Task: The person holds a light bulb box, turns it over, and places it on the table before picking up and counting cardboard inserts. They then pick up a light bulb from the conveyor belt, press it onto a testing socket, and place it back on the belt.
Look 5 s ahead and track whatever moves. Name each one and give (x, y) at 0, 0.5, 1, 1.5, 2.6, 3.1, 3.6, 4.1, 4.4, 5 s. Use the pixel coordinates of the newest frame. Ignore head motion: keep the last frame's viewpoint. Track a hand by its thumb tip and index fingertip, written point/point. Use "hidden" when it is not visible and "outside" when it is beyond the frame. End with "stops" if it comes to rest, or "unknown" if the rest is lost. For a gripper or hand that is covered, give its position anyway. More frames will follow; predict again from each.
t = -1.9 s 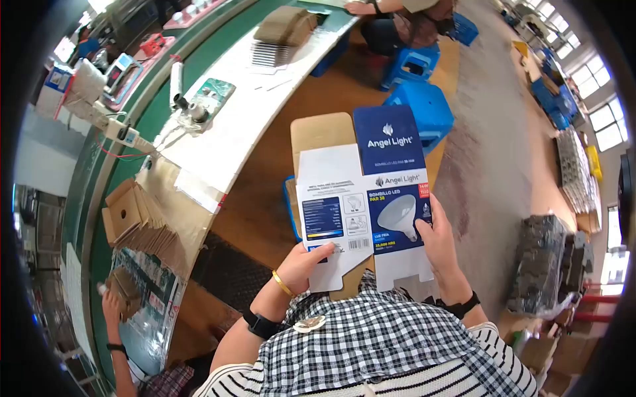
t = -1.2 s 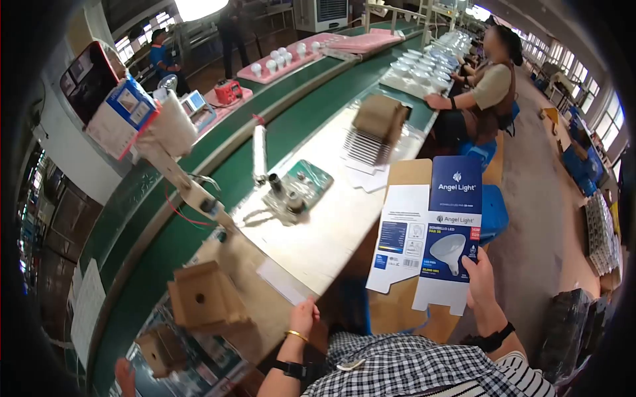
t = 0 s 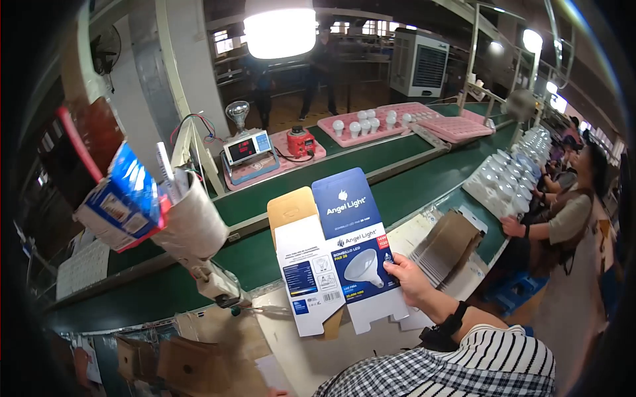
flattened blue and white Angel Light bulb box: (331, 253) (337, 289) (323, 290) (342, 306) (336, 332) (336, 332) (336, 333) (269, 377) (279, 376) (287, 375)
left hand: (281, 383)/(294, 388) outside outside outside (305, 362)/(314, 357) (302, 361)/(313, 355) (303, 361)/(314, 357) (301, 332)/(313, 338) (320, 332)/(330, 340) (335, 337)/(344, 346)
right hand: (385, 264)/(377, 259) (390, 291)/(380, 287) (379, 293)/(368, 287) (391, 306)/(380, 303) (385, 329)/(376, 327) (388, 330)/(377, 326) (387, 330)/(376, 324) (375, 381)/(356, 379) (371, 368)/(361, 367) (369, 361)/(361, 360)

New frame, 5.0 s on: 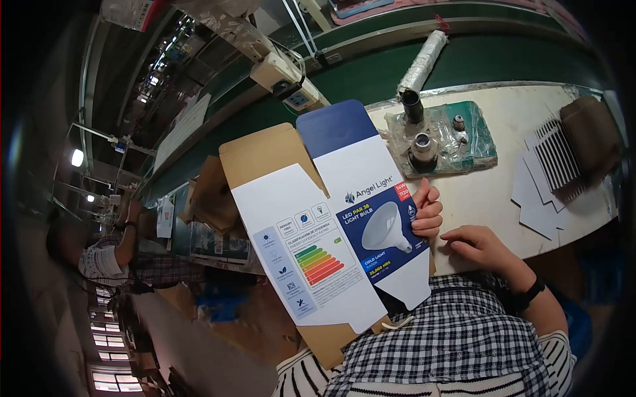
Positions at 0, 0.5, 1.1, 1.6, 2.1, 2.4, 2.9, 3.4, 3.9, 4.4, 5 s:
flattened blue and white Angel Light bulb box: (332, 220) (358, 185) (414, 175) (413, 167) (412, 161) (411, 160) (413, 159) (412, 160) (417, 161) (415, 162) (446, 73)
left hand: (422, 184)/(430, 200) (434, 172)/(452, 180) (368, 220)/(388, 213) (351, 215)/(384, 206) (350, 214)/(383, 204) (351, 209)/(383, 200) (351, 208)/(378, 198) unknown
right hand: (455, 245)/(446, 239) (460, 244)/(454, 246) (490, 225)/(490, 229) (488, 225)/(489, 229) (486, 225)/(488, 230) (487, 225)/(489, 230) (486, 226)/(487, 230) (487, 225)/(487, 229) (488, 227)/(488, 226) (487, 224)/(487, 224) (482, 221)/(492, 159)

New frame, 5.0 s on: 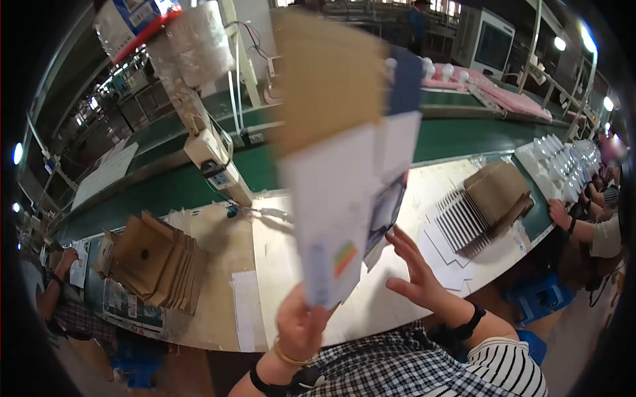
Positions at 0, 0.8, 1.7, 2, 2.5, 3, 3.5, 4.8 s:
flattened blue and white Angel Light bulb box: (353, 174) (403, 176) (262, 258) (260, 257) (259, 258) (261, 259) (260, 260) (266, 259)
left hand: (322, 307)/(325, 282) (243, 301)/(254, 271) (219, 306)/(244, 293) stops
right hand: (385, 287)/(391, 236) (446, 248)/(442, 212) (327, 284)/(326, 247) (327, 282)/(323, 247) stops

